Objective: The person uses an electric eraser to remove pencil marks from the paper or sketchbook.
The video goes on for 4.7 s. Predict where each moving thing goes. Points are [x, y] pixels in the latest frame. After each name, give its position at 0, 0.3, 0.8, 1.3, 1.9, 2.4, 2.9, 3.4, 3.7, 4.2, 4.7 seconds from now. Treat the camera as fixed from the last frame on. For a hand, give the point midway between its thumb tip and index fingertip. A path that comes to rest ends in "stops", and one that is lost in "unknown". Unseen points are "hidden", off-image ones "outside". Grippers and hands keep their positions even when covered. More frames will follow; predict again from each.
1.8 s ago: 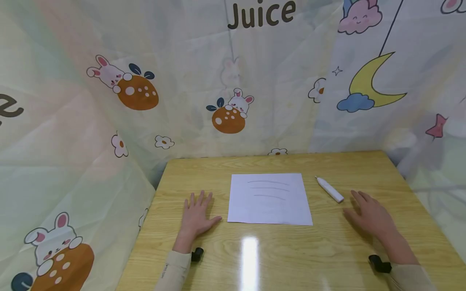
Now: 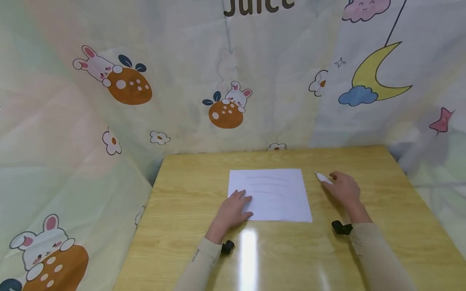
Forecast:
white electric eraser: [327, 181] [327, 181] [322, 181] [313, 181] [307, 180] [304, 181] [302, 182] stops
right hand: [329, 179] [328, 182] [325, 184] [313, 183] [304, 181] [302, 180] [300, 183] stops

